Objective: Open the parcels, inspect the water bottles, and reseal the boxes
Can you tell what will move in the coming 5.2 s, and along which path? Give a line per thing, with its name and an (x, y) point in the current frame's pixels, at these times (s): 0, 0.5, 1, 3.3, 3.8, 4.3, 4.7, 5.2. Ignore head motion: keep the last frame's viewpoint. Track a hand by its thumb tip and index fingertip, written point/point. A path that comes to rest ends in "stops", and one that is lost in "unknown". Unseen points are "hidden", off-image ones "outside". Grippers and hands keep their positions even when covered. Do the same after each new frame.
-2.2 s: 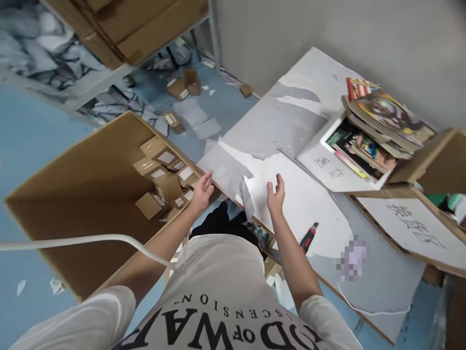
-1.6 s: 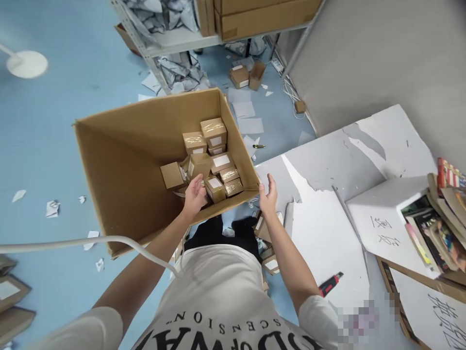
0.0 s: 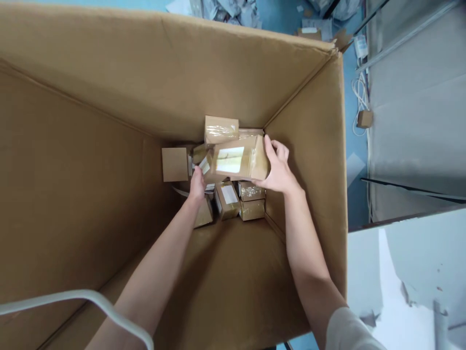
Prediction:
long taped cardboard parcel: (230, 159) (215, 164) (217, 164) (347, 329) (333, 309) (332, 299) (338, 307) (328, 306)
right hand: (250, 179)/(263, 138) (232, 177)/(245, 155) (232, 180)/(245, 160) outside outside outside outside outside

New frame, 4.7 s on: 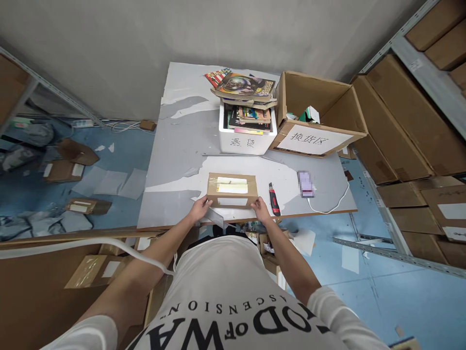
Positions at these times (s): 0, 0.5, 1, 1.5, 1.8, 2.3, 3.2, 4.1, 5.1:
left hand: (213, 201)/(214, 198) (212, 195)/(211, 201) (208, 210)/(209, 200) (211, 197)/(209, 205) (212, 196)/(210, 202) (213, 209)/(214, 205) unknown
right hand: (251, 204)/(253, 201) (253, 198)/(255, 203) (255, 209)/(255, 203) (256, 196)/(258, 201) (256, 195)/(257, 201) (252, 208)/(253, 201) (252, 215)/(253, 206) (256, 195)/(258, 201) (296, 189)/(304, 187)

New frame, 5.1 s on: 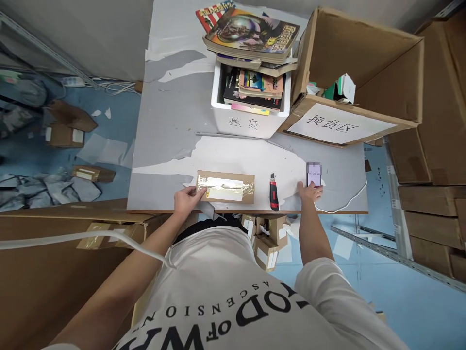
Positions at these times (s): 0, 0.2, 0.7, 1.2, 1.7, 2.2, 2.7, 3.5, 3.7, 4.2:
red and black utility knife: (274, 193) (274, 193) (273, 188) (266, 197) (265, 199) (266, 203) (265, 218) (257, 214) (259, 208) (250, 162)
left hand: (204, 190)/(200, 189) (204, 189)/(199, 188) (209, 190)/(201, 174) (227, 203)/(226, 170) (227, 205)/(226, 174) (227, 204)/(226, 175) (227, 205)/(228, 176) (204, 173)/(207, 163) (202, 177)/(205, 170) (207, 207)/(203, 203)
right hand: (301, 183)/(312, 182) (297, 183)/(309, 179) (265, 196)/(277, 186) (269, 204)/(271, 190) (267, 204)/(266, 189) (269, 211)/(267, 196) (264, 226)/(264, 211) (254, 218)/(258, 211) (255, 210)/(259, 204) (247, 164)/(252, 161)

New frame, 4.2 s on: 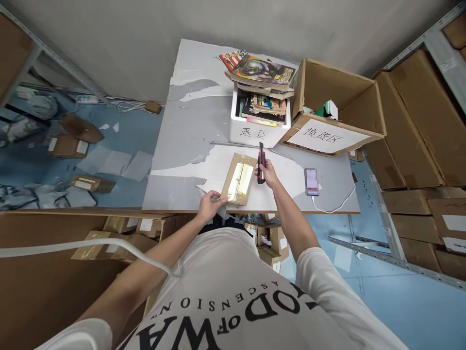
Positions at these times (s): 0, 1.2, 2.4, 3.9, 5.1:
red and black utility knife: (261, 163) (259, 207) (271, 183) (279, 196) (235, 178)
left hand: (227, 200)/(221, 198) (234, 160)/(234, 159) (218, 185)/(214, 168) (235, 191)/(239, 166) (225, 190)/(233, 185)
right hand: (259, 164)/(262, 162) (257, 209)/(260, 203) (269, 185)/(270, 176) (280, 204)/(283, 193) (242, 182)/(227, 176)

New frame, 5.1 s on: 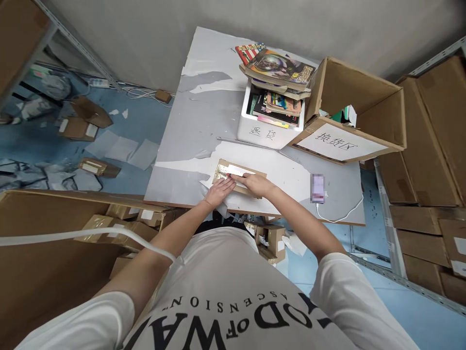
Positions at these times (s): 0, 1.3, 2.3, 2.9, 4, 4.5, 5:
red and black utility knife: (240, 179) (278, 190) hidden (278, 195) stops
left hand: (228, 190)/(237, 185) (229, 189)/(238, 184) (229, 188)/(232, 169) (220, 183)/(225, 162) (227, 193)/(220, 160) (234, 177)/(232, 174) (242, 184)/(234, 174)
right hand: (247, 184)/(232, 176) (276, 196)/(280, 186) (255, 165)/(258, 156) (242, 203)/(236, 194) (254, 195)/(265, 179) (243, 185)/(251, 174) (242, 188)/(245, 173)

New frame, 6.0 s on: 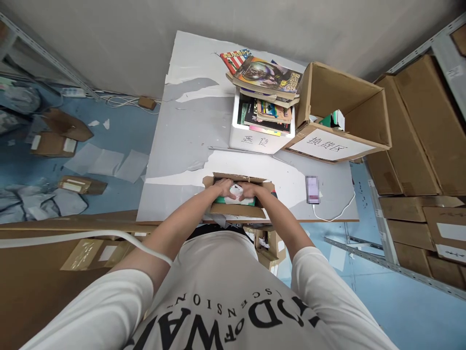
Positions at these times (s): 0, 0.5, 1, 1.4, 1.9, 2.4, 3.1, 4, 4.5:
long taped cardboard parcel: (237, 193) (237, 193) (237, 193) (237, 193) (237, 193) (237, 193) (237, 193) (239, 190) (232, 164)
white packing paper: (236, 192) (236, 191) (239, 194) (235, 195) (225, 194) (168, 192) (180, 193) stops
green and white product box: (237, 200) (237, 200) (237, 200) (237, 200) (237, 200) (237, 200) (223, 206) (230, 198) (276, 193)
left hand: (235, 201)/(232, 188) (236, 197)/(234, 188) (233, 193)/(235, 192) (231, 194)/(233, 192) (228, 197)/(229, 182) (169, 185)/(169, 182) (199, 203)/(189, 185) (220, 204)/(223, 202) (221, 179)/(223, 178)
right hand: (239, 202)/(232, 187) (240, 199)/(235, 188) (241, 202)/(239, 193) (244, 198)/(239, 192) (235, 194)/(233, 181) (173, 184)/(178, 168) (225, 204)/(218, 198) (234, 196)/(225, 182) (271, 187)/(284, 167)

